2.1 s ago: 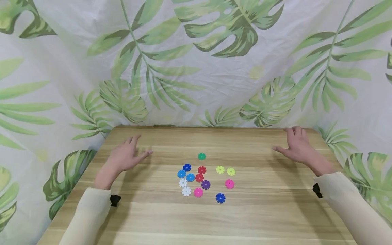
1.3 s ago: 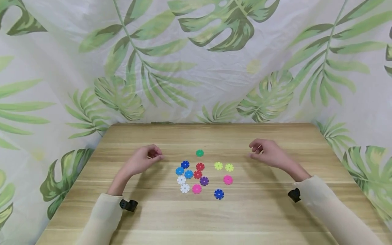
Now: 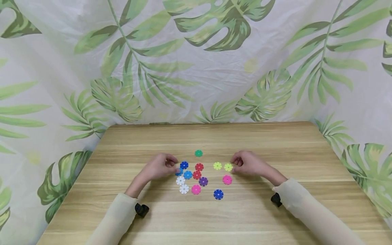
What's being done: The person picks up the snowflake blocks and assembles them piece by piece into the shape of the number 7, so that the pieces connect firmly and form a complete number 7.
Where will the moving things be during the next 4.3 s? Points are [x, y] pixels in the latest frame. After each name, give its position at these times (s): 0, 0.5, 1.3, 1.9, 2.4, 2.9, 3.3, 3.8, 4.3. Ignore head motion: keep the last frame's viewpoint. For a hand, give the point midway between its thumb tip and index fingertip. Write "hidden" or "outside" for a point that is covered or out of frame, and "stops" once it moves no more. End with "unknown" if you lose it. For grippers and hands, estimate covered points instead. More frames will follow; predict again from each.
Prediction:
yellow snowflake block: [228, 167] [228, 168] [228, 168] [226, 170] [223, 165] [220, 161] [216, 160] [213, 162] [213, 163]
light blue snowflake block: [179, 172] [179, 171] [181, 172] [182, 172] [187, 165] [195, 162] [200, 162] [204, 164] [205, 165]
left hand: [172, 166] [172, 167] [173, 172] [173, 171] [179, 162] [187, 159] [191, 159] [196, 161] [196, 162]
right hand: [224, 167] [223, 169] [222, 169] [221, 168] [217, 164] [216, 160] [212, 159] [209, 161] [207, 163]

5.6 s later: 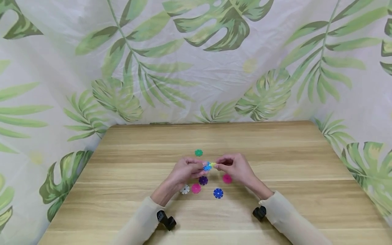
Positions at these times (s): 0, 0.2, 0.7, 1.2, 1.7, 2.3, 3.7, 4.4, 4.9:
yellow snowflake block: [213, 165] [215, 163] [222, 160] [226, 159] [225, 159] [223, 160] [220, 161] [219, 164] [218, 166]
light blue snowflake block: [207, 166] [209, 164] [215, 162] [220, 161] [218, 160] [217, 160] [213, 162] [213, 164] [213, 167]
white snowflake block: [181, 181] [181, 181] [181, 181] [182, 180] [181, 181] [184, 176] [205, 163] [207, 164] [207, 166]
left hand: [199, 164] [191, 161] [175, 174] [176, 179] [175, 180] [176, 174] [196, 162] [198, 163] [199, 165]
right hand: [207, 165] [209, 163] [216, 161] [220, 161] [219, 160] [217, 160] [215, 161] [214, 163] [214, 165]

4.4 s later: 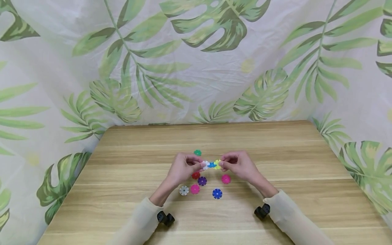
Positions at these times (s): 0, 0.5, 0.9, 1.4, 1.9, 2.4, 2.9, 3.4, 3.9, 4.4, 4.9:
yellow snowflake block: [217, 164] [217, 166] [217, 167] [219, 165] [224, 164] [229, 163] [230, 163] [227, 164] stops
light blue snowflake block: [211, 165] [212, 167] [212, 167] [213, 166] [218, 164] [223, 163] [224, 163] [221, 165] stops
white snowflake block: [205, 165] [206, 166] [206, 167] [207, 166] [211, 163] [217, 162] [217, 162] [214, 164] stops
white snowflake block: [184, 191] [184, 191] [184, 191] [184, 191] [184, 191] [184, 191] [185, 189] [186, 190] [186, 192] [184, 190] [195, 168]
left hand: [197, 164] [198, 165] [197, 165] [198, 164] [193, 168] [178, 185] [178, 189] [178, 191] [178, 193] [178, 190] [188, 168]
right hand: [212, 163] [212, 166] [213, 167] [213, 165] [218, 163] [223, 162] stops

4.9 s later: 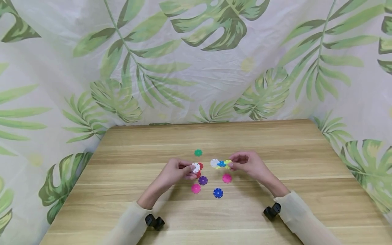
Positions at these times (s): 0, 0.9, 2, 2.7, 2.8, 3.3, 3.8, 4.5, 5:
white snowflake block: [195, 167] [206, 164] [206, 165] [210, 161] stops
left hand: [189, 168] [197, 164] [196, 164] [186, 164] [183, 167] [181, 171] [182, 174] stops

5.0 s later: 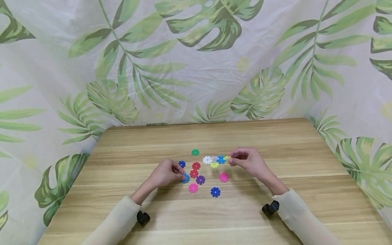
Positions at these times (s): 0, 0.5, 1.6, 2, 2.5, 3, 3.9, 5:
yellow snowflake block: [227, 159] [226, 159] [227, 159] [226, 159] [223, 161] [224, 160] [221, 162] [220, 162]
light blue snowflake block: [185, 178] [189, 165] [198, 160] [199, 160] [197, 159] [197, 161] [195, 159] [194, 161]
left hand: [177, 176] [180, 164] [189, 160] [190, 160] [188, 160] stops
right hand: [221, 159] [219, 160] [220, 159] [220, 159] [217, 161] [218, 160] [215, 163] [213, 163]

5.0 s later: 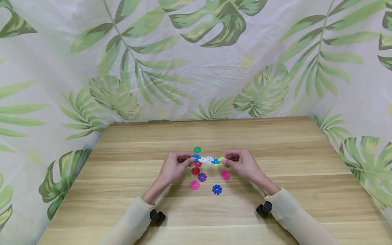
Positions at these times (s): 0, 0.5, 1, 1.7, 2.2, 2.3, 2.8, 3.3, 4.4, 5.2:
yellow snowflake block: [222, 160] [221, 163] [220, 165] [227, 158] [229, 155] [229, 155] [230, 155] [231, 155] [221, 159] [217, 160]
light blue snowflake block: [216, 161] [215, 163] [215, 163] [221, 154] [223, 151] [223, 151] [225, 151] [227, 150] [219, 153] [215, 153]
white snowflake block: [209, 159] [209, 161] [209, 161] [216, 151] [218, 148] [218, 147] [220, 147] [222, 146] [217, 146] [213, 147]
white snowflake block: [203, 160] [203, 160] [202, 159] [210, 147] [213, 144] [213, 144] [214, 143] [217, 141] [215, 140] [211, 141]
light blue snowflake block: [196, 159] [196, 158] [197, 156] [204, 144] [208, 140] [207, 140] [209, 139] [213, 137] [213, 135] [209, 137]
pink snowflake block: [195, 185] [195, 185] [195, 185] [195, 185] [195, 185] [196, 185] [194, 186] [194, 179] [209, 162] [209, 161]
left hand: [188, 157] [188, 157] [188, 155] [186, 174] [188, 184] [189, 184] [188, 186] [188, 181] [201, 162] [202, 163]
right hand: [215, 161] [216, 163] [216, 164] [222, 157] [224, 154] [224, 154] [225, 154] [225, 153] [216, 158] [213, 158]

